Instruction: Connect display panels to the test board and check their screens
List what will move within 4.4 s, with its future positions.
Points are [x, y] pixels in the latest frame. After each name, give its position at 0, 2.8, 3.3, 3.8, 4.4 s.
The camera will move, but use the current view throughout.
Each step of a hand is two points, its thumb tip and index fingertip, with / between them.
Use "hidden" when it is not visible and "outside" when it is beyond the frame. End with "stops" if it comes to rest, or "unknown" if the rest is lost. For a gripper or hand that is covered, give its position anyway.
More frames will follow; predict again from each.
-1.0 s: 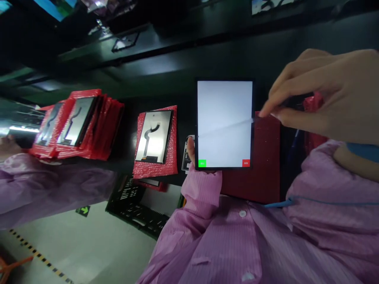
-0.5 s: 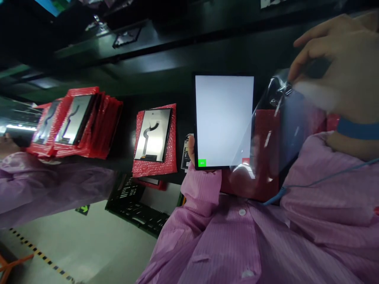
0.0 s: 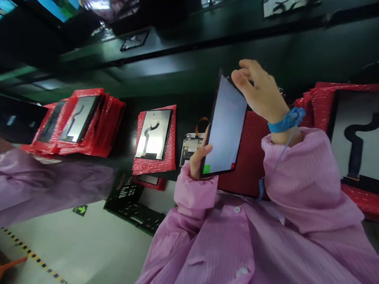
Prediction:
black-framed display panel: [225, 126] hidden [245, 151] stops

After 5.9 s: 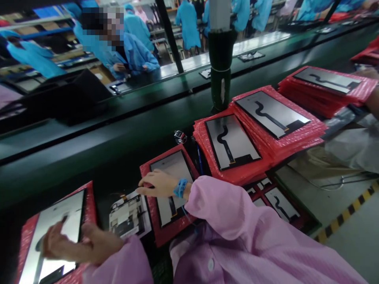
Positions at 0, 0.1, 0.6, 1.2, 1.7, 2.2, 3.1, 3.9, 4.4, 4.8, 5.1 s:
left hand: [155, 208]/[156, 195] [160, 206]/[161, 192] [184, 207]/[191, 191] [180, 199]/[182, 189] [187, 200]/[184, 201] [189, 209]/[191, 199] [184, 201]/[186, 209] [197, 211]/[197, 205] [199, 206]/[195, 205] [191, 203]/[190, 216] [195, 208]/[194, 214]
right hand: [134, 194]/[140, 190] [134, 194]/[137, 185] [137, 197]/[132, 188] [146, 190]/[139, 185] [147, 183]/[142, 174] [153, 176]/[151, 169] [155, 175]/[147, 169] [173, 169]/[170, 163] [173, 170]/[172, 165] [171, 172]/[169, 168] [168, 175]/[164, 170]

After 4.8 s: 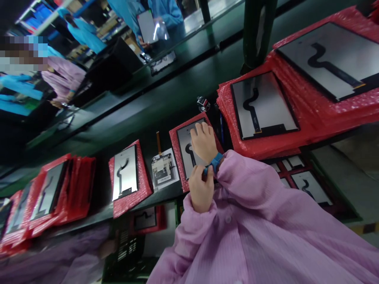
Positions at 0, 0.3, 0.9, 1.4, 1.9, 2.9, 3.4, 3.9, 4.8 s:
left hand: [210, 166]/[209, 176] [214, 170]/[212, 174] [213, 173]/[209, 174] [211, 179]/[211, 173] [208, 171]/[207, 172] [211, 175]/[212, 169] [207, 173]/[210, 170] [207, 173]/[208, 171] [201, 174]/[192, 167]
right hand: [194, 137]/[193, 133] [191, 139]/[188, 135] [188, 140]/[186, 138] [189, 141]/[188, 138] [189, 141]/[189, 138] [191, 140]/[190, 137] [191, 140]/[190, 138] [189, 143]/[188, 141] [213, 165]/[219, 155]

